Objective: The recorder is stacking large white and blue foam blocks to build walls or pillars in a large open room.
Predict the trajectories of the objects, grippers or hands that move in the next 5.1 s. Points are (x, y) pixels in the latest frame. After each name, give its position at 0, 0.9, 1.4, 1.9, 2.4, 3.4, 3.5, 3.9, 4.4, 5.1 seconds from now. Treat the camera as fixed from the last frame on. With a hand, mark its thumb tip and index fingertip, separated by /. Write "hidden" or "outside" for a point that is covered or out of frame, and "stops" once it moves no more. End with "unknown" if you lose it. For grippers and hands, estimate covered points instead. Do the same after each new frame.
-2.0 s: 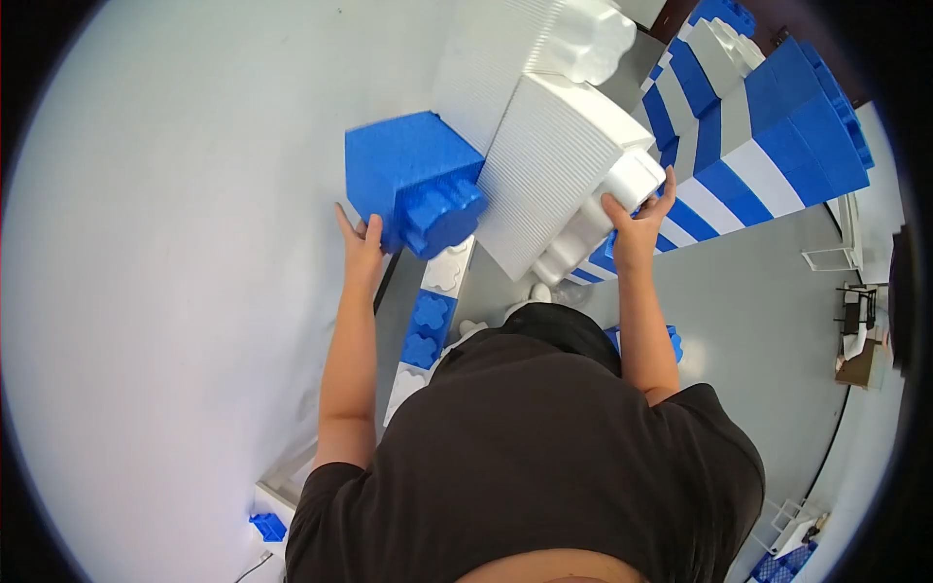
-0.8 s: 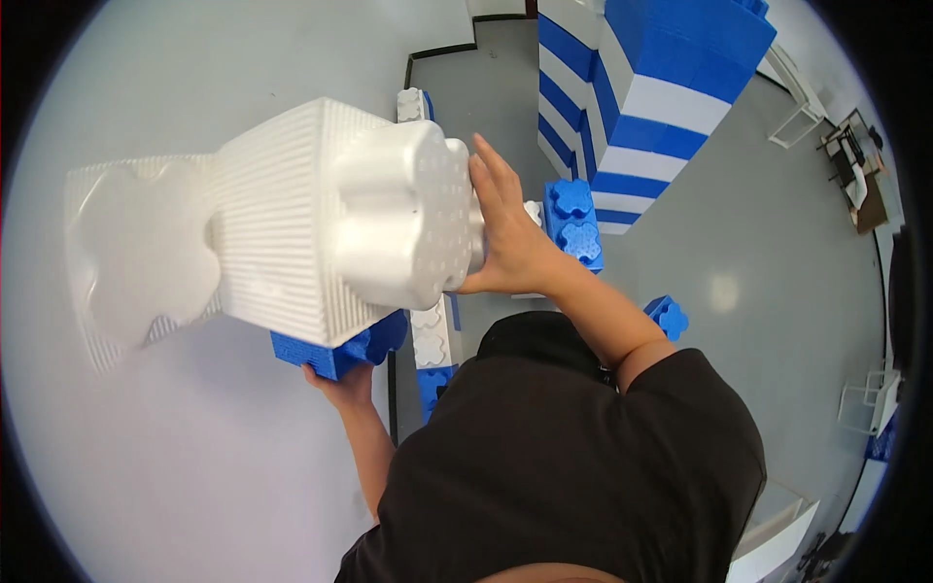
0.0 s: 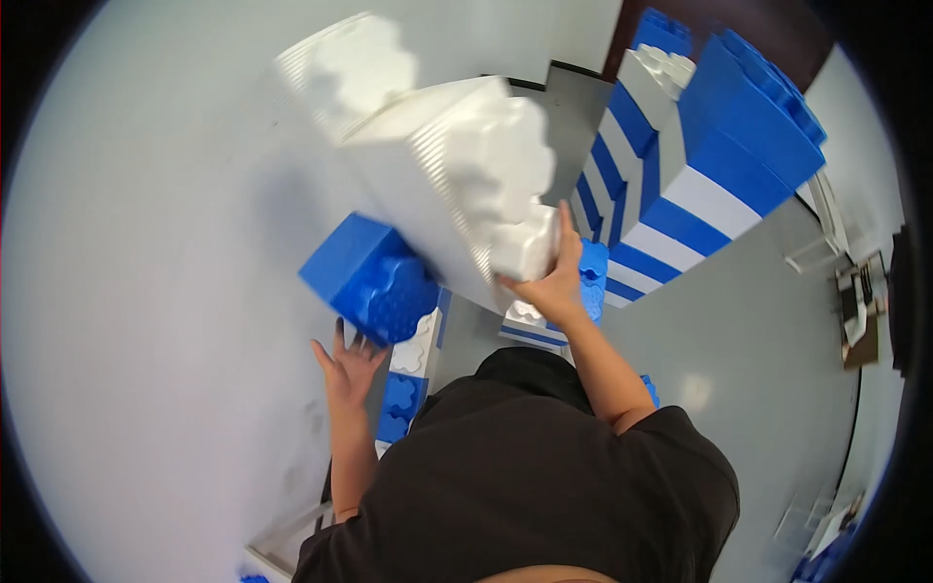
blue foam block: (367, 277) (352, 191) (331, 209) (348, 251) (382, 364) (403, 378) (404, 376) (400, 377) (404, 380) (390, 371)
joined pair of white foam blocks: (430, 172) (487, 249) (468, 224) (456, 170) (401, 286) (413, 326) (417, 325) (418, 321) stops
left hand: (311, 338)/(345, 318) (393, 298)/(264, 258) (374, 287)/(277, 257) (360, 331)/(318, 310) (371, 398)/(351, 390) (405, 392)/(384, 405) (407, 374)/(397, 410) (399, 360)/(411, 411) (401, 362)/(418, 404) (399, 361)/(388, 410)
right hand: (503, 282)/(561, 207) (531, 287)/(508, 276) (512, 304)/(505, 284) (509, 268)/(553, 209) (444, 320)/(463, 266) (423, 359)/(438, 310) (426, 357)/(443, 307) (439, 367)/(460, 315) (434, 365)/(453, 317) (436, 371)/(450, 331)

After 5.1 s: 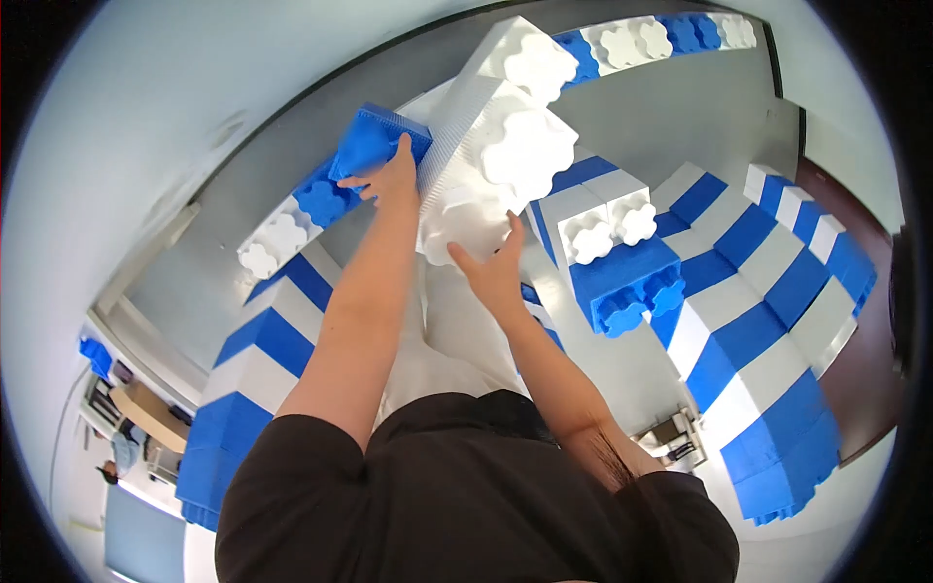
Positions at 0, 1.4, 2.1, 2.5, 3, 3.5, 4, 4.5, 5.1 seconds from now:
blue foam block: (379, 146) (396, 116) (365, 121) (363, 124) (353, 124) (326, 131) (326, 135) (302, 149) (357, 125)
joined pair of white foam blocks: (493, 143) (442, 175) (429, 166) (437, 165) (429, 169) (401, 185) (414, 178) (378, 193) (380, 195)
left hand: (403, 142)/(337, 197) (325, 263)/(327, 188) (415, 224)/(409, 136) (418, 217)/(427, 145) (419, 237)/(423, 163) (286, 261)/(302, 264) (326, 227)/(336, 219) (340, 189)/(339, 186) (355, 166)/(347, 164)
right hand: (453, 249)/(513, 211) (491, 125)/(515, 103) (445, 106)/(456, 99) (446, 108)/(460, 102) (450, 114)/(460, 107) (470, 108)/(482, 93) (365, 271)/(310, 266) (375, 243)/(313, 239) (396, 255)/(331, 246)

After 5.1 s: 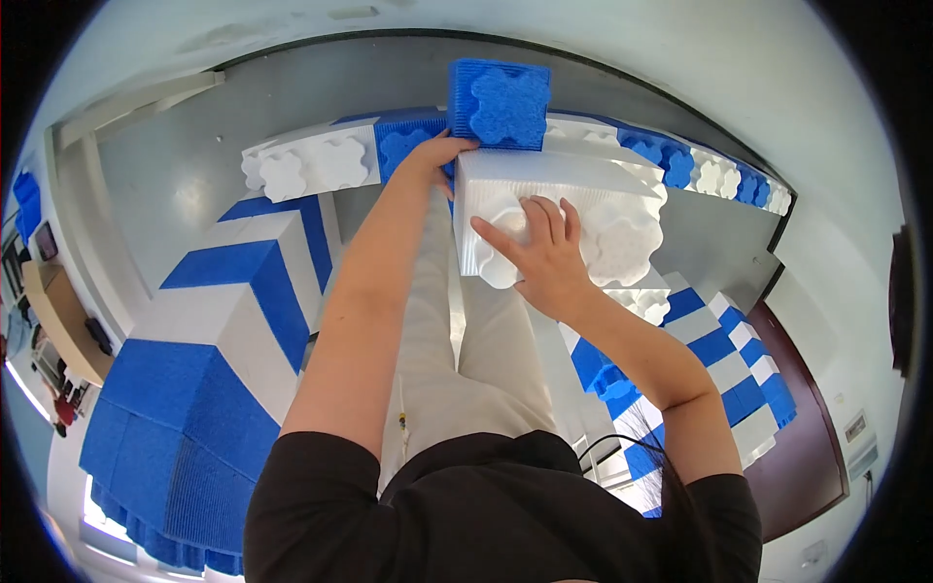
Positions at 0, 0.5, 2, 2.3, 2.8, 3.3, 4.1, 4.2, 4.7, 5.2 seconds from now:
blue foam block: (500, 103) (503, 101) (521, 107) (516, 112) (509, 112) (516, 113) (614, 132) (636, 152) (808, 263) (829, 475)
joined pair of white foam blocks: (561, 207) (577, 198) (587, 194) (590, 198) (595, 200) (600, 201) (696, 277) (711, 309) (748, 474) (713, 565)
left hand: (481, 142)/(449, 129) (487, 141)/(459, 121) (497, 144)/(476, 163) (504, 154)/(462, 141) (500, 158)/(457, 117) (503, 152)/(463, 112) (516, 184)/(471, 130) (511, 153)/(508, 126) (760, 101)/(761, 151) unknown
right hand: (523, 268)/(477, 225) (549, 265)/(498, 245) (569, 255)/(525, 228) (569, 258)/(522, 239) (566, 255)/(515, 244) (568, 254)/(520, 238) (697, 368)/(795, 314) (704, 399)/(804, 358) (684, 526)/(764, 523) (646, 570)/outside

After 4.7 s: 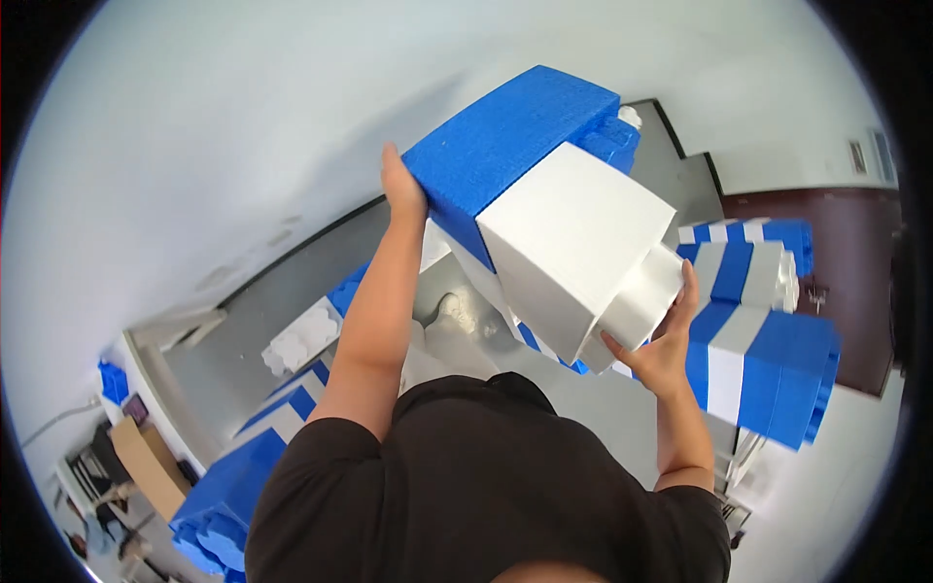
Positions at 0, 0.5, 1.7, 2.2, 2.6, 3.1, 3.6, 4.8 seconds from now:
blue foam block: (507, 143) (663, 138) (513, 109) (356, 234) (399, 231) (539, 252) (501, 274) (537, 278)
joined pair of white foam blocks: (574, 251) (705, 340) (739, 358) (697, 372) (703, 426) (643, 464) (620, 462) (646, 429)
left hand: (380, 146)/(416, 152) (621, 55)/(618, 98) (529, 62)/(493, 81) (383, 217)/(348, 200) (417, 204)/(394, 197) (549, 234)/(540, 253) (526, 253)/(513, 269) (582, 283)/(573, 269)
right hand: (606, 337)/(687, 258) (671, 420)/(757, 431) (744, 411)/(771, 436) (714, 431)/(732, 461) (713, 465)/(727, 504) (658, 510)/(669, 544) (644, 504)/(659, 531) (648, 464)/(672, 487)

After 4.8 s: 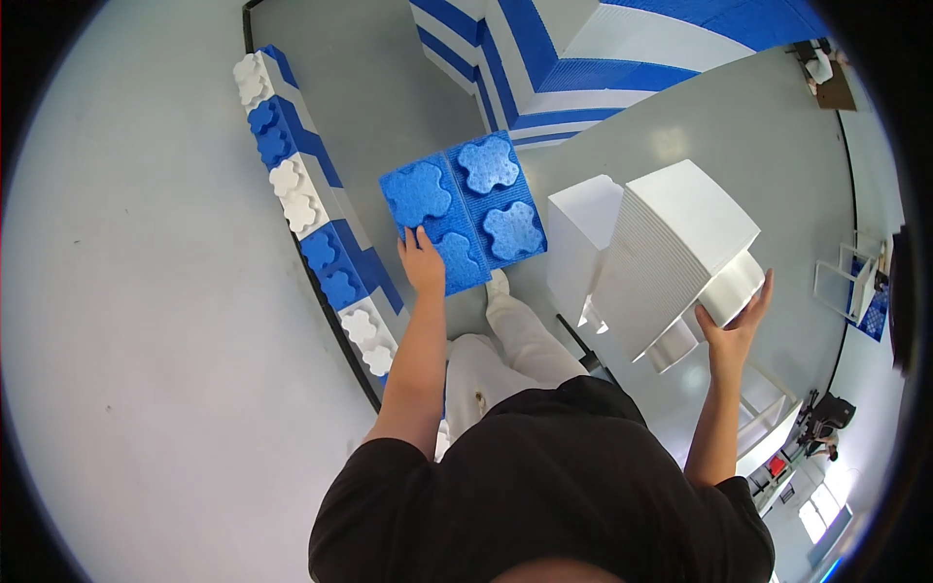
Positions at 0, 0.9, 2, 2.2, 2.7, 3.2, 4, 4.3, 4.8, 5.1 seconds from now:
blue foam block: (432, 223) (436, 227) (443, 228) (443, 229) stops
joined pair of white foam blocks: (656, 255) (642, 252) (617, 245) (621, 247) (675, 253) (633, 250) (571, 215) (475, 80) (495, 152) (447, 180)
left hand: (423, 230)/(407, 228) (465, 222)/(442, 195) (459, 212)/(431, 187) (461, 215)/(435, 191) (430, 219)/(402, 203) (336, 212)/(338, 162) (202, 199)/(242, 183) (167, 241)/(204, 202) (115, 397)/(141, 288) (186, 417)/(197, 354)
right hand: (700, 308)/(769, 272) (671, 312)/(746, 259) (637, 318)/(709, 257) (637, 326)/(713, 269) (731, 354)/(827, 313) (762, 424)/(859, 321) (711, 365)/(852, 238) (717, 376)/(800, 192) (670, 198)/(662, 133) (720, 209)/(674, 136)

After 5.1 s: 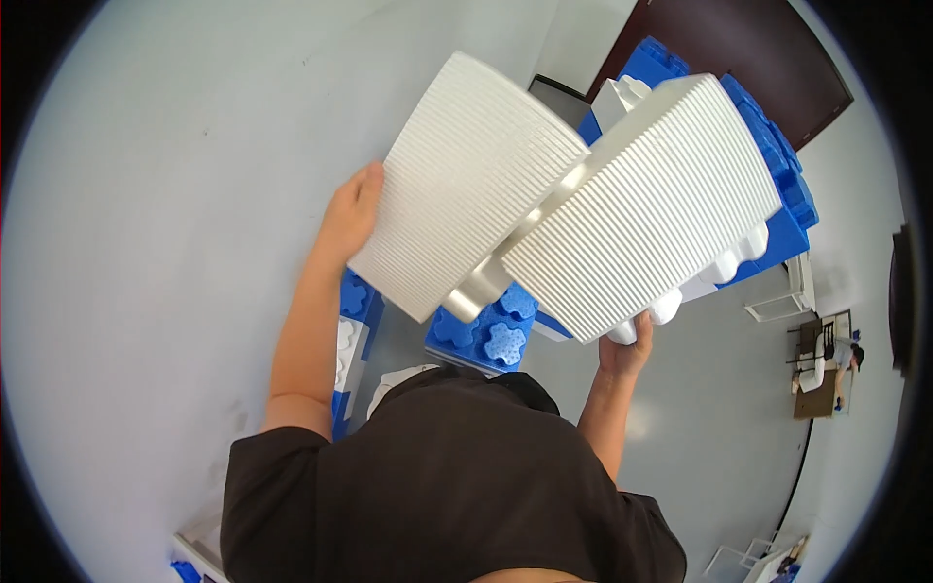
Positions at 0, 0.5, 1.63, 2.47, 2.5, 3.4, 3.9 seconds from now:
joined pair of white foam blocks: (561, 207) (554, 211) (586, 227) (541, 230) (536, 231) (512, 269) (483, 176)
left hand: (380, 166)/(389, 171) (373, 153)/(377, 170) (378, 130)/(398, 133) (402, 181)/(415, 188) (402, 186)/(417, 196) (373, 175)/(387, 190) (377, 199)/(362, 172)
right hand: (648, 314)/(638, 283) (588, 338)/(622, 289) (609, 348)/(645, 311) (579, 374)/(609, 317) (580, 379)/(607, 319) (591, 331)/(619, 286) (615, 282)/(586, 270)

